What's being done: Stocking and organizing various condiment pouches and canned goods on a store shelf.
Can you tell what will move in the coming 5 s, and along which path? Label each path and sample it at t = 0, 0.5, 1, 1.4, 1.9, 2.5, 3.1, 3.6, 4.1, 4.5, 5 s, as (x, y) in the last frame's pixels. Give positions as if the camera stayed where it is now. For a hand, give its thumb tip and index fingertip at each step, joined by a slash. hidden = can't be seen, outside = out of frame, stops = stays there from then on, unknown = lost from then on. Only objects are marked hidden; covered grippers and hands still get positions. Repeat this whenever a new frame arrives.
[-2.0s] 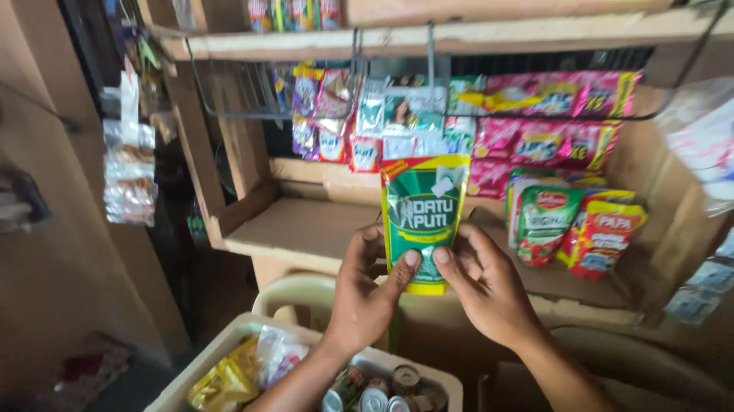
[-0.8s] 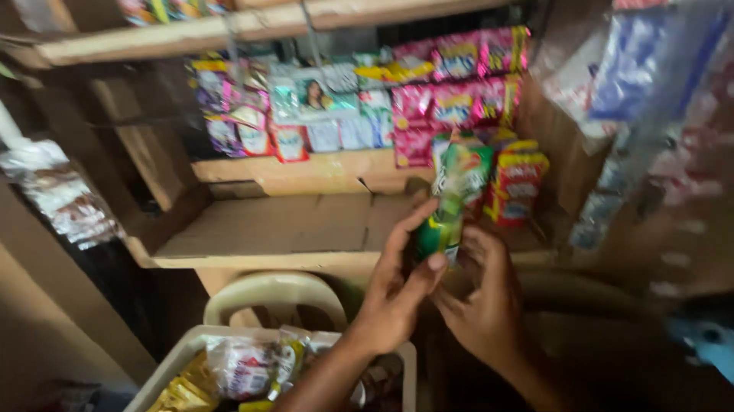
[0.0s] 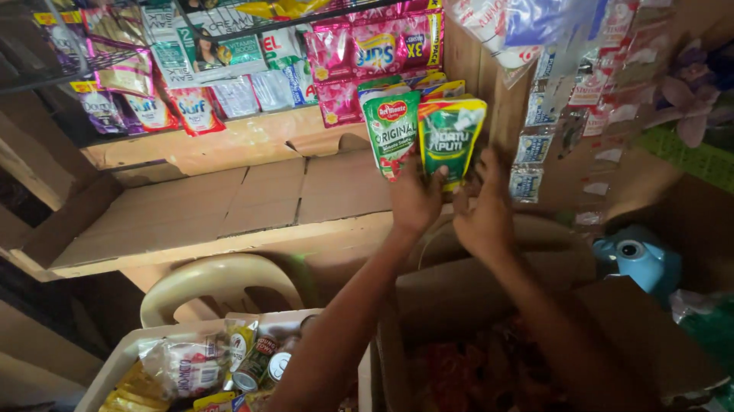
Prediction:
green Datu Puti pouch: (451, 143) (454, 144) (452, 142) (430, 171) (447, 163) hidden hidden hidden (469, 140) stops
red Datu Puti pouch: hidden hidden hidden outside outside outside outside (237, 375) (253, 188) (280, 135) (284, 189)
left hand: (444, 168)/(429, 166) (458, 187)/(437, 164) (454, 188)/(429, 157) (369, 286)/(360, 256) (320, 319)/(314, 289) outside outside (171, 372)/(174, 365) (224, 259)/(166, 188) (233, 192)/(181, 117) (303, 217)/(335, 228)
right hand: (462, 188)/(490, 150) (456, 201)/(463, 170) (453, 206)/(462, 170) (419, 227)/(413, 204) (447, 222)/(445, 202) (274, 380)/(267, 365) outside/(236, 406) (213, 357)/(215, 350) (215, 132)/(221, 136) (283, 181)/(275, 136) (272, 329)/(240, 301)

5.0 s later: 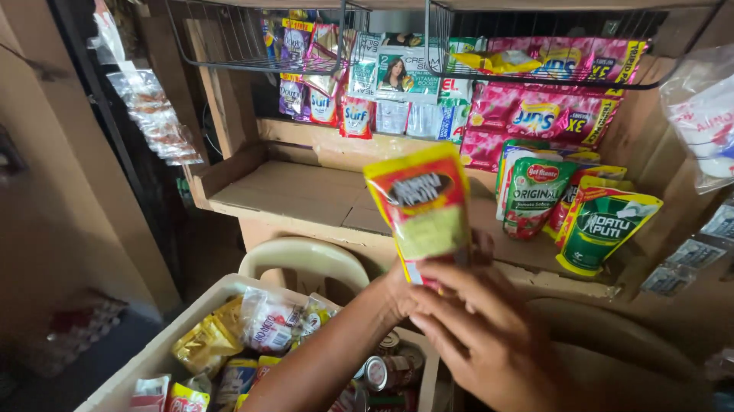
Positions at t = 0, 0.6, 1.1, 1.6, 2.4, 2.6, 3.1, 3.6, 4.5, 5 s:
green Datu Puti pouch: (602, 229) (602, 229) (602, 229) (607, 223) (588, 236) (594, 233) (611, 224) (628, 215) stops
red Datu Puti pouch: (422, 212) (470, 251) (546, 233) (535, 216) (561, 223) stops
red sardine can with green stripe: (392, 371) (392, 371) (392, 371) (392, 371) (392, 371) (392, 371) (392, 371) (392, 371) (394, 369) (391, 247)
left hand: (456, 242)/(478, 261) (449, 235)/(488, 266) (537, 246)/(534, 224) (537, 243)/(523, 219) (489, 248)/(476, 213) (418, 329)/(418, 317) outside/(364, 393) (377, 409)/(363, 380) (380, 347)/(376, 318) (391, 209)/(386, 230)
right hand: (420, 322)/(412, 289) (454, 318)/(493, 272) (551, 252)/(573, 242) (563, 257)/(593, 251) (563, 272)/(578, 271) (476, 334)/(484, 321) outside/(391, 406) outside/(399, 382) (380, 356)/(411, 333) (380, 203)/(408, 160)

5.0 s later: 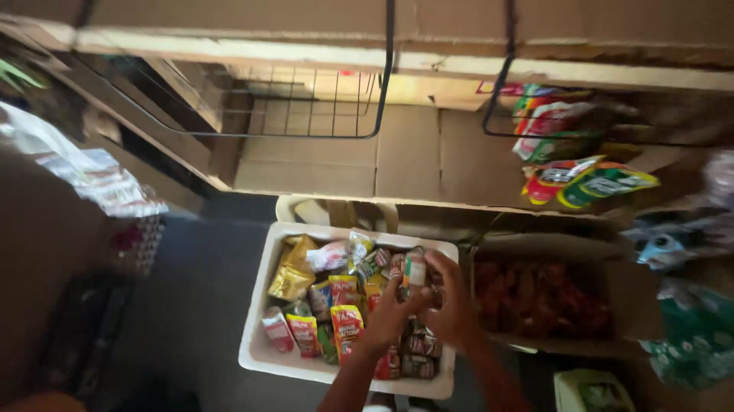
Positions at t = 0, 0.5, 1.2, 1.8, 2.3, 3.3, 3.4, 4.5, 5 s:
red sardine can with green stripe: (416, 275) (456, 230) (537, 212) (526, 283) (473, 236) outside outside hidden hidden
left hand: (424, 291)/(414, 274) (467, 285)/(450, 215) (636, 354)/(584, 228) (537, 319)/(670, 367) (519, 353)/(511, 271) outside outside outside (403, 290)/(410, 283)
right hand: (418, 293)/(431, 254) (460, 296)/(478, 212) (648, 343)/(681, 214) outside/(701, 315) (571, 373)/(568, 258) outside outside outside (447, 305)/(445, 296)

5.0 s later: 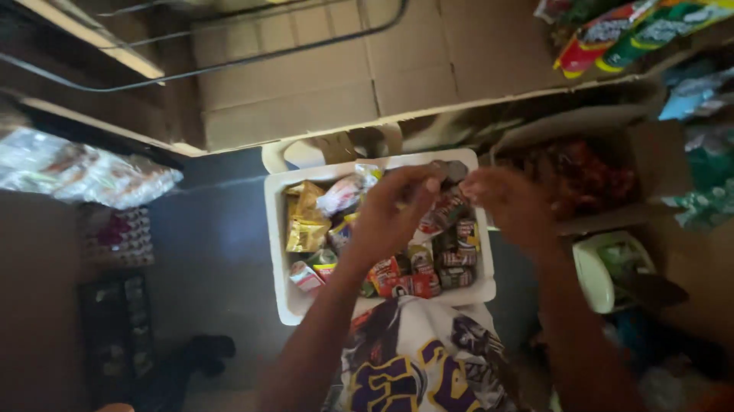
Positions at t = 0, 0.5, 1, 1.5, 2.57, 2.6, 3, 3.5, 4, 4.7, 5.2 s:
red sardine can with green stripe: (447, 211) (453, 190) (441, 200) (461, 189) hidden hidden hidden hidden hidden hidden hidden
left hand: (432, 187)/(437, 176) (442, 208)/(438, 202) (434, 201)/(433, 198) (426, 180)/(459, 176) unknown
right hand: (477, 188)/(473, 179) (454, 207)/(464, 179) (456, 203)/(455, 184) (472, 186)/(469, 166) unknown

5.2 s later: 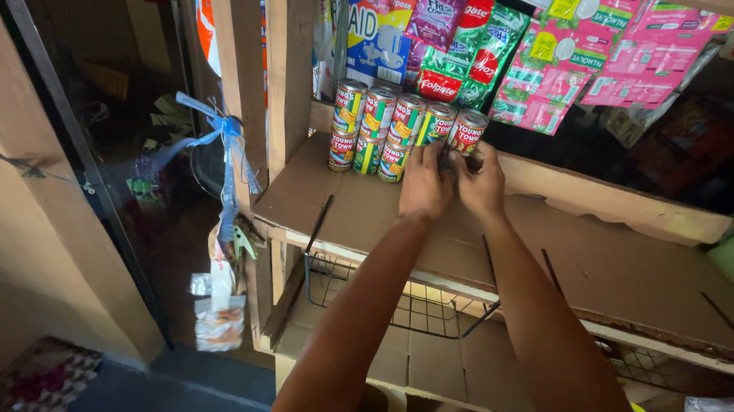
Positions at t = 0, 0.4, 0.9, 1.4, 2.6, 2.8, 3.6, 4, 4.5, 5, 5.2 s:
red sardine can with green stripe: (466, 133) (466, 135) (467, 135) (490, 80) stops
green sardine can with yellow stripe: hidden hidden hidden hidden outside outside outside outside outside (624, 167) (464, 74)
left hand: (445, 169)/(437, 140) (441, 172)/(426, 133) (437, 173)/(425, 133) (452, 182)/(443, 154) outside outside outside/(593, 383) outside (683, 346)/outside (650, 181)/(626, 91) (466, 83)/(457, 22)
right hand: (453, 154)/(471, 140) (451, 159)/(465, 153) (449, 159)/(459, 155) (487, 191)/(507, 180) outside outside outside/(633, 408) outside outside (573, 230)/(666, 163) (440, 133)/(481, 86)

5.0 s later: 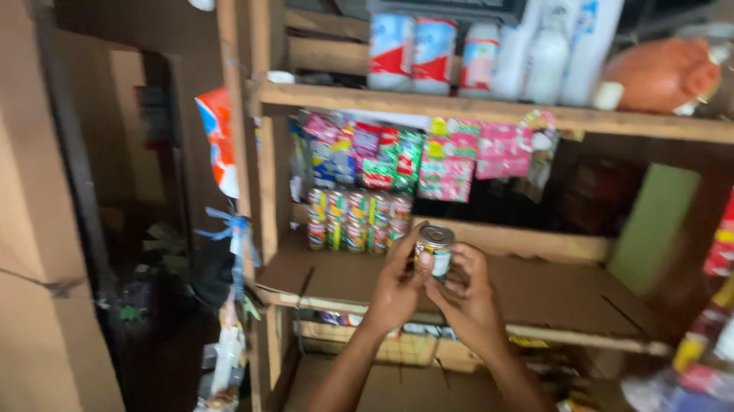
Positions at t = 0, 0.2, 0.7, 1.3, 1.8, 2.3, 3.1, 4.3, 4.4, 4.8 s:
green sardine can with yellow stripe: (434, 253) (374, 222) (317, 240) (314, 245) (317, 246) (316, 249) hidden hidden hidden hidden
left hand: (430, 256)/(423, 226) (371, 229)/(364, 204) (321, 250)/(309, 234) (310, 255)/(298, 239) (317, 255)/(301, 239) (320, 258)/(301, 241) outside outside outside outside
right hand: (431, 284)/(454, 249) (373, 250)/(388, 224) (325, 252)/(330, 237) (317, 259)/(326, 246) (329, 261)/(327, 247) (327, 264)/(330, 252) outside outside outside outside

